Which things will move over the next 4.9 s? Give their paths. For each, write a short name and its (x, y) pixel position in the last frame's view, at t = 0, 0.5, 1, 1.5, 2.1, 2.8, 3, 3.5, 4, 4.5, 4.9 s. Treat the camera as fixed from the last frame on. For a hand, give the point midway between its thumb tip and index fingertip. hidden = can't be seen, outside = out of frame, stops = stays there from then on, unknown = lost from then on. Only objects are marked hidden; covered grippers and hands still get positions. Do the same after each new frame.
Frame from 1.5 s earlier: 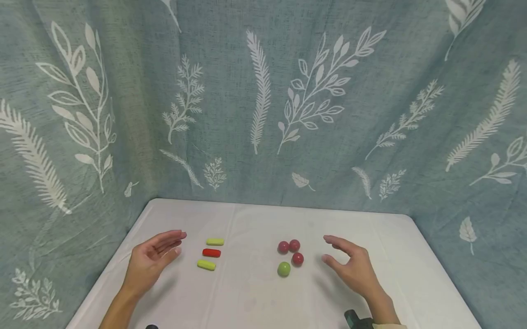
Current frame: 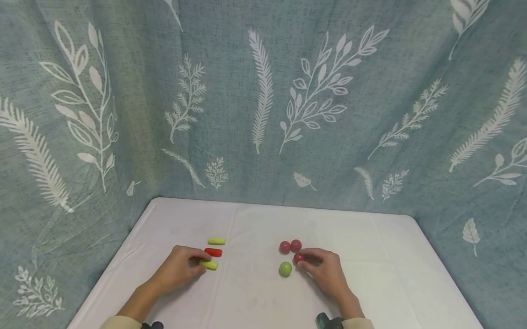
yellow magnetic rod: (208, 265) (215, 264) (239, 274) (286, 296) (309, 288) (312, 283) (312, 283) (312, 283) (312, 272) stops
red magnetic ball: (299, 260) (310, 261) (313, 264) (310, 263) (315, 266) (314, 269) (313, 269) (314, 269) (314, 257) stops
left hand: (201, 263) (209, 262) (230, 273) (275, 292) (298, 285) (302, 279) (301, 279) (301, 279) (293, 278) (272, 260) (278, 264)
right hand: (286, 255) (296, 256) (298, 259) (298, 257) (303, 260) (303, 263) (302, 263) (301, 264) (302, 252) stops

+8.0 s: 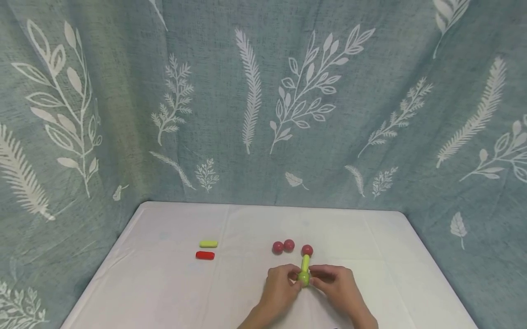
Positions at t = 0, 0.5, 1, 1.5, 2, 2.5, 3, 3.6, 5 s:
green magnetic ball: (304, 278) (304, 278) (303, 279) (304, 279) (304, 278) (304, 278) (303, 275) (302, 271) (301, 267)
red magnetic rod: (205, 255) (205, 255) (205, 255) (205, 255) (206, 255) (208, 254) (237, 264) (279, 280) (301, 281)
left hand: (291, 274) (283, 269) (220, 247) (194, 247) (193, 250) (200, 252) (225, 260) (268, 277) (289, 280)

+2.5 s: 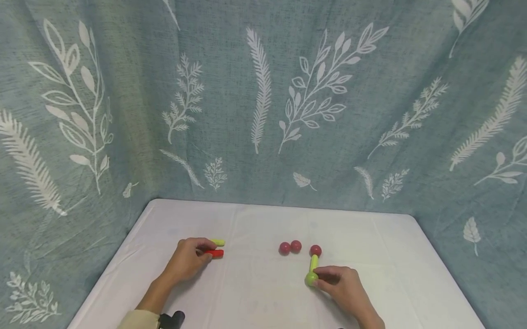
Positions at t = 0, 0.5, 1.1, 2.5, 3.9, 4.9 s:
yellow magnetic rod: (314, 263) (313, 262) (312, 258) (311, 255) (311, 254) (311, 250)
red magnetic ball: (315, 250) (314, 250) (313, 246) (313, 243) stops
green magnetic ball: (311, 280) (310, 277) (309, 273) (309, 269) stops
red magnetic rod: (215, 253) (243, 264) (285, 281) (308, 283) (307, 285) (307, 280)
left hand: (206, 251) (232, 259) (275, 278) (296, 281) (290, 274) (276, 242)
right hand: (300, 274) (299, 272) (297, 268) (297, 266) (296, 265) (296, 261)

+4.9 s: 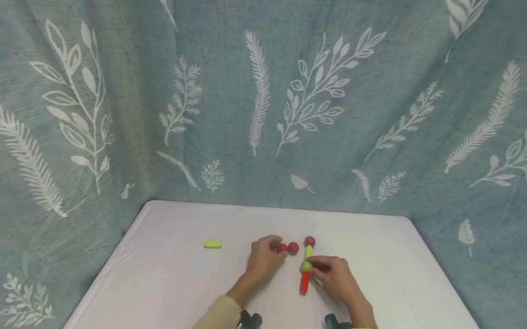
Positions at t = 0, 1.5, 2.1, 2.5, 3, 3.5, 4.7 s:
red magnetic ball: (282, 249) (296, 296) (303, 296) (304, 297) (304, 296) stops
left hand: (274, 244) (290, 290) (297, 292) (296, 293) (296, 292) (296, 291) (227, 239)
right hand: (293, 263) (294, 263) (295, 262) (295, 263) (295, 262) (296, 260) (299, 284)

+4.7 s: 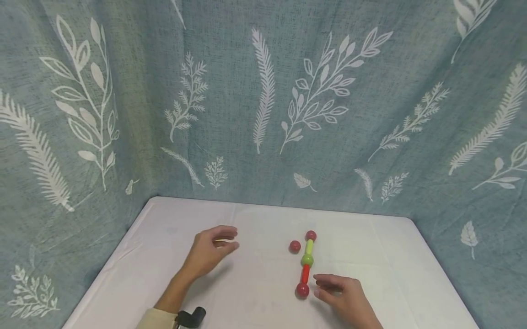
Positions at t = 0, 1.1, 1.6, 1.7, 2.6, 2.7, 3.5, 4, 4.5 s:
yellow magnetic rod: hidden (216, 241) (219, 242) (223, 244) (286, 297) (291, 301) (302, 298) stops
left hand: (229, 236) (209, 238) (213, 240) (217, 242) (276, 292) (280, 296) (291, 297) stops
right hand: (301, 282) (297, 255) (295, 256) (294, 256) (295, 253) stops

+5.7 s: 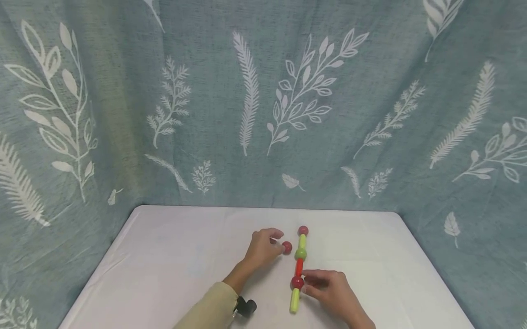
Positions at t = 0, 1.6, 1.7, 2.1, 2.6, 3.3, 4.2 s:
yellow magnetic rod: (302, 241) (302, 242) (302, 242) (301, 242) (300, 242) (284, 239) (272, 238)
red magnetic ball: (303, 231) (302, 231) (302, 231) (302, 231) (302, 231) (285, 228) (271, 227)
green magnetic ball: (301, 254) (300, 255) (300, 255) (299, 255) (300, 254) (283, 253) (271, 251)
red magnetic rod: (299, 268) (298, 268) (298, 268) (298, 268) (298, 268) (283, 266) (271, 265)
red magnetic ball: (297, 283) (296, 283) (296, 282) (296, 282) (296, 283) (282, 281) (271, 280)
yellow magnetic rod: (295, 301) (293, 300) (293, 301) (293, 300) (294, 299) (281, 299) (271, 297)
red magnetic ball: (287, 248) (284, 318) (285, 318) (291, 318) (291, 317) (280, 319) (271, 317)
left hand: (273, 239) (276, 312) unknown
right hand: (289, 278) (283, 297) (283, 297) (284, 294) (296, 244) (275, 241) (262, 240)

